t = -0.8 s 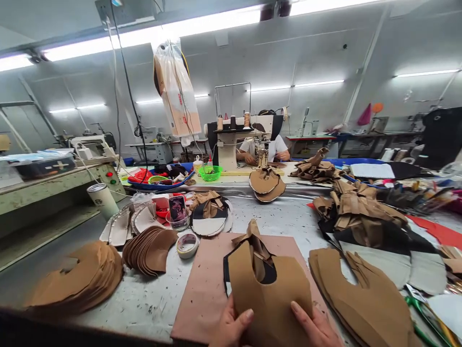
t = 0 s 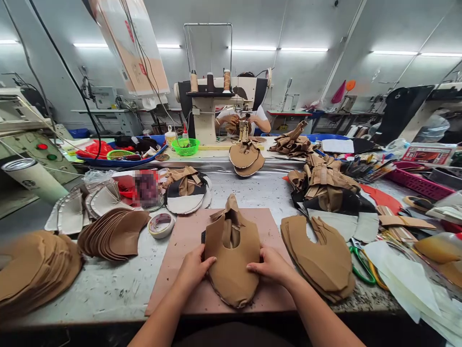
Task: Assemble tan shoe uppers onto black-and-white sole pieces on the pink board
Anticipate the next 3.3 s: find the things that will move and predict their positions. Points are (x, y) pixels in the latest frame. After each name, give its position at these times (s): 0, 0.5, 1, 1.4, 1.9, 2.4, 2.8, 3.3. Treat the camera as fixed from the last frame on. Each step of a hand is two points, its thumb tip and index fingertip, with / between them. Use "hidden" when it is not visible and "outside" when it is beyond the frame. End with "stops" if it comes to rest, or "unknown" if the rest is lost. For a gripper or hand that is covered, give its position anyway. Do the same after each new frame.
tan U-shaped shoe upper: (232, 267) (233, 266) (231, 264) (232, 263) (228, 256) (226, 255) (226, 253) (226, 250)
left hand: (214, 257)/(214, 253) (213, 256)/(213, 252) (241, 315)/(249, 301) (242, 326)/(245, 302) (254, 283)/(260, 258) (255, 293)/(258, 257) (257, 279)/(255, 244) (259, 273)/(257, 240)
right hand: (248, 267)/(242, 259) (248, 267)/(243, 259) (250, 266)/(246, 248) (249, 264)/(246, 248) (252, 236)/(253, 238) (250, 235)/(241, 233) (255, 236)/(246, 230) (257, 237)/(256, 235)

